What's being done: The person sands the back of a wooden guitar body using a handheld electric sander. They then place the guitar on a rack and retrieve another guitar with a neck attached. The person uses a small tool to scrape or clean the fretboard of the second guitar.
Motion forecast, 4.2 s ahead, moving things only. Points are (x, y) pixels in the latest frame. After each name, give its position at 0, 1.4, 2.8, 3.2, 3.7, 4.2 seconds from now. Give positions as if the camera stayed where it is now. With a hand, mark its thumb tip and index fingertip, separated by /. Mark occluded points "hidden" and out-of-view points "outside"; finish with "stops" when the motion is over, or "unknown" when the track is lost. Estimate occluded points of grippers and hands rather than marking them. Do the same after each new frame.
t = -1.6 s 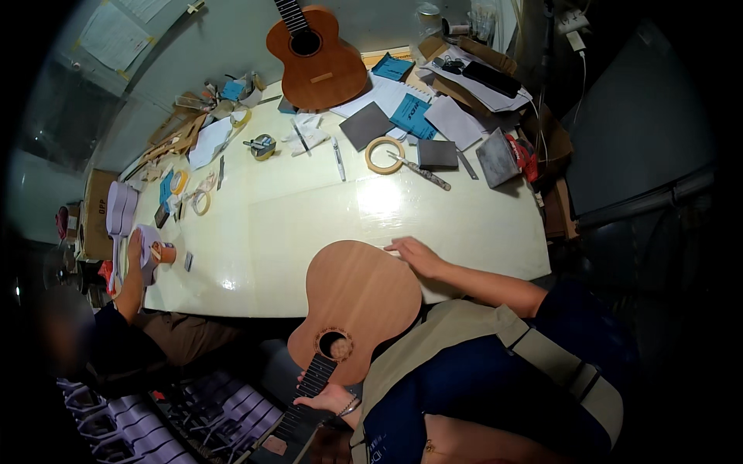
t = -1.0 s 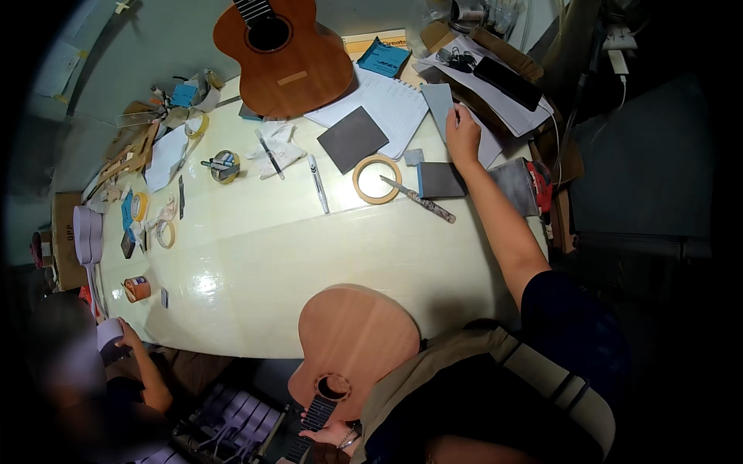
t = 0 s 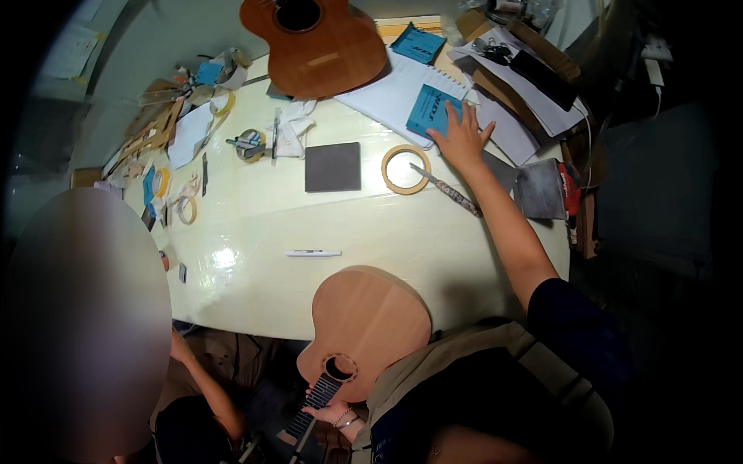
unfinished wooden guitar: (362, 331) (372, 312) (378, 302) (385, 312) (377, 306) (376, 304)
white spiral notebook: (392, 97) (392, 97) (206, 234) (243, 253) stops
blue printed sandpaper sheet: (433, 113) (389, 129) stops
left hand: (299, 408)/(305, 391) (313, 396)/(318, 377) (330, 386)/(335, 368) (333, 390)/(336, 372) (322, 388)/(328, 369) (324, 385)/(329, 367)
right hand: (434, 130)/(451, 106) (434, 92)/(453, 81) (243, 253)/(254, 234) (284, 258)/(283, 248) (455, 205)/(459, 192) (445, 196)/(445, 193)

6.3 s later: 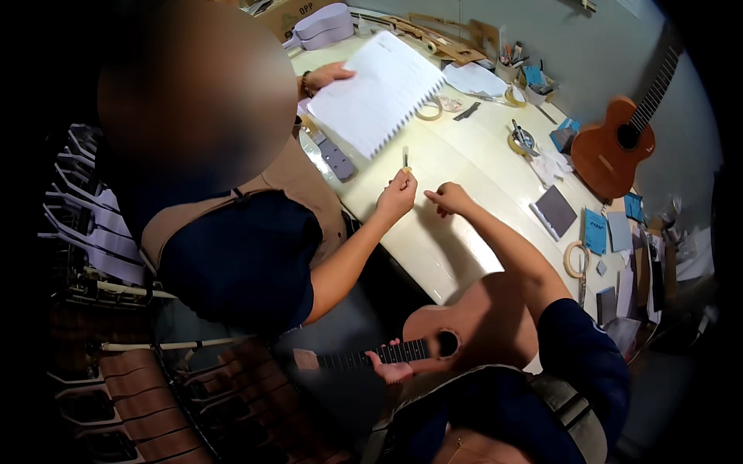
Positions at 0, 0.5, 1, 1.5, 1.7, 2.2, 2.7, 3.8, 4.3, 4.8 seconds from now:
unfinished wooden guitar: (470, 331) (481, 348) (491, 385) (484, 389) (484, 390) (484, 384) (530, 385) (527, 367) (569, 389) (574, 405)
small grey sandpaper piece: (601, 268) (601, 268) (601, 268) (601, 268) (601, 268) (601, 268) (601, 268) (601, 265) (587, 349) (579, 383)
left hand: (363, 354)/(384, 351) (353, 391)/(374, 377) outside/(395, 453) outside/(390, 457) outside/(398, 463) outside outside/(453, 453) (455, 460)/(456, 436) (522, 444)/(517, 419) (530, 458)/(529, 430)
right hand: (425, 193)/(438, 207) (555, 311)/(530, 305) (561, 326)/(536, 317) (557, 325)/(530, 321) (553, 326)/(525, 321) (529, 334)/(511, 331) (570, 300)/(568, 296) (593, 269)/(600, 265) (578, 352)/(584, 332) (559, 382)/(574, 367)

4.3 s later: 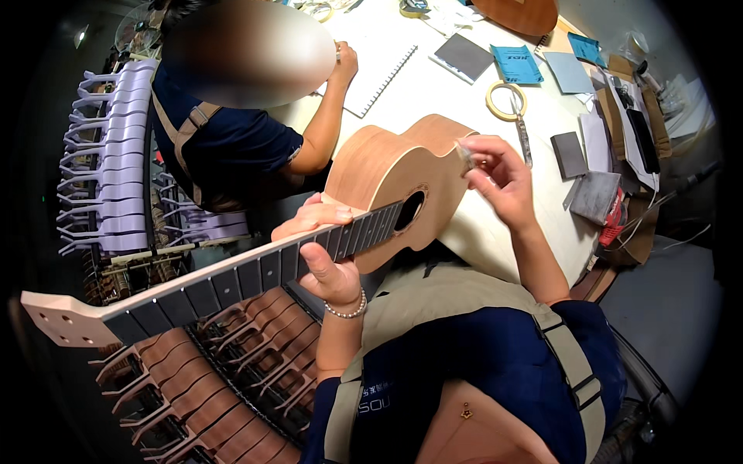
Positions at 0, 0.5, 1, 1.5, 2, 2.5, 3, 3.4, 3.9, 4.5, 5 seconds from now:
unfinished wooden guitar: (401, 191) (387, 204) (386, 192) (391, 188) (383, 180) (383, 181) (384, 184) (387, 187) (401, 202) (390, 220) (373, 227)
small grey sandpaper piece: (467, 157) (418, 180) (401, 172) (383, 201) (368, 202) (365, 202) (369, 192) (364, 208) (522, 97) (543, 95) (543, 95)
left hand: (301, 252)/(310, 223) (296, 270)/(306, 230) (293, 265)/(307, 228) (286, 268)/(300, 231) (270, 264)/(290, 228) (273, 263)/(291, 230) (269, 257)/(289, 227) (270, 263)/(292, 232) (273, 284)/(292, 249) (246, 303)/(268, 284) (246, 313)/(264, 298)
right hand: (473, 172)/(471, 144) (414, 196)/(416, 165) (404, 176)/(402, 154) (384, 195)/(392, 183) (376, 197)/(382, 189) (376, 194)/(379, 191) (381, 191)/(383, 187) (381, 191)/(380, 195) (524, 98)/(530, 93) (498, 184)/(466, 181) (492, 188)/(452, 181)

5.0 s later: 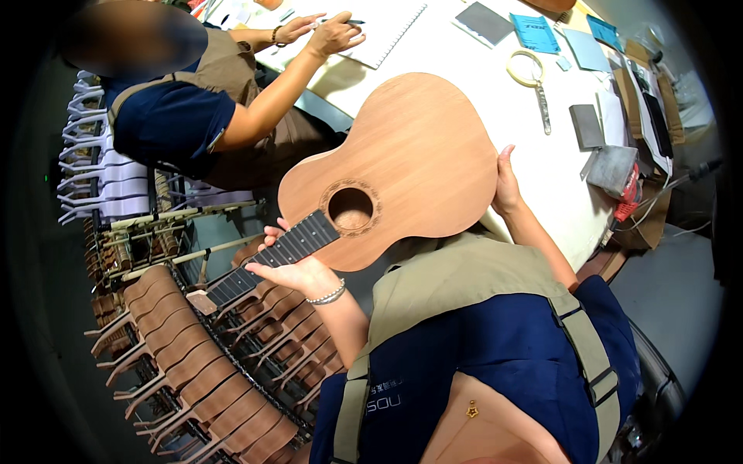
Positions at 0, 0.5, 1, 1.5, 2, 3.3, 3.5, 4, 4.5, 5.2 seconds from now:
unfinished wooden guitar: (389, 174) (389, 179) (389, 229) (384, 238) (383, 222) (434, 180) (442, 173) (443, 200) (430, 201) (461, 149)
flat metal scraper blade: (587, 166) (587, 166) (587, 166) (587, 166) (587, 166) (587, 166) (587, 166) (587, 166) (587, 166) (576, 176)
left hand: (246, 267)/(267, 250) (254, 264)/(269, 246) (252, 274)/(262, 246) (246, 298)/(251, 263) (255, 302)/(253, 265) (295, 271)/(314, 244) (327, 260)/(342, 243) (355, 287)/(387, 282) (353, 286)/(379, 282) (383, 244)/(407, 233)
right hand: (512, 145)/(471, 137) (506, 138)/(462, 134) (480, 154)/(467, 172) (490, 164)/(477, 173) (519, 173)/(493, 157) (516, 145)/(498, 143) (530, 138)/(523, 141) (473, 87)/(471, 87) (458, 70)/(457, 68) (547, 201)/(561, 190)

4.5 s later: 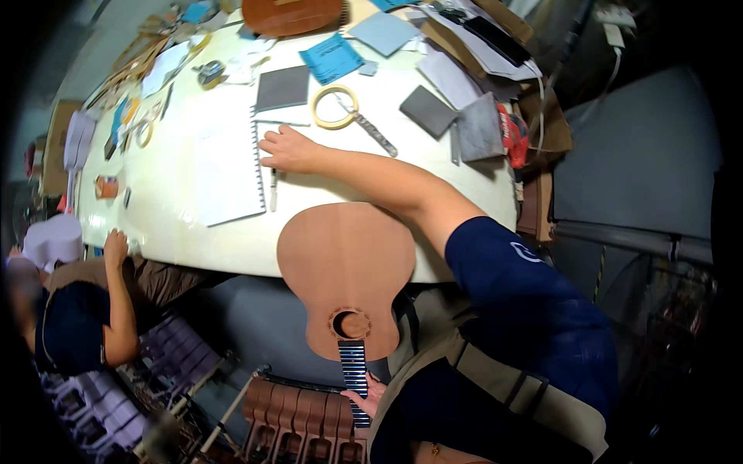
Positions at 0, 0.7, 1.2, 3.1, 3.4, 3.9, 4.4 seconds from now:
unfinished wooden guitar: (346, 278) (331, 229) (337, 209) hidden (334, 239) stops
flat metal scraper blade: (454, 144) (449, 165) (439, 169) (359, 277) (358, 272) (359, 281) (360, 283)
left hand: (342, 391)/(359, 372) (330, 358)/(343, 332) (371, 326)/(368, 305) unknown
right hand: (278, 162)/(275, 161) (439, 209)/(444, 189) (443, 182)/(451, 177) (381, 284)/(376, 278) (377, 279)/(374, 275) (377, 287)/(377, 284) (379, 291)/(376, 284)

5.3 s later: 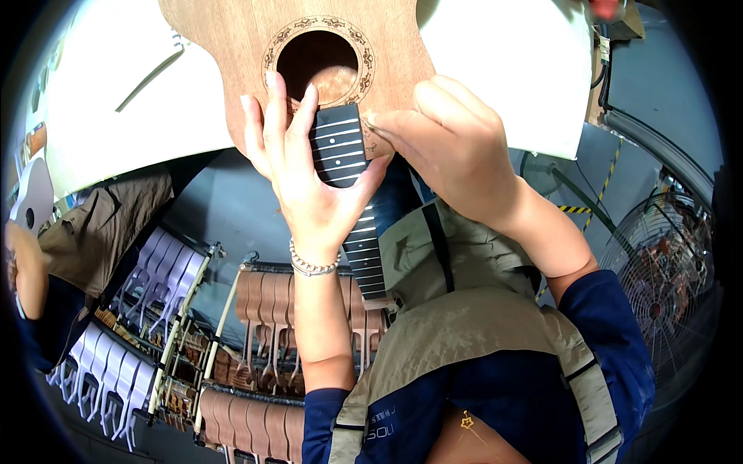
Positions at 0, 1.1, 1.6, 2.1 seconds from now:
flat metal scraper blade: (373, 123) (369, 113) (372, 155) (373, 148)
right hand: (401, 137)/(397, 126) (405, 128)/(399, 118) (400, 160)/(392, 149) (405, 159)/(401, 148)

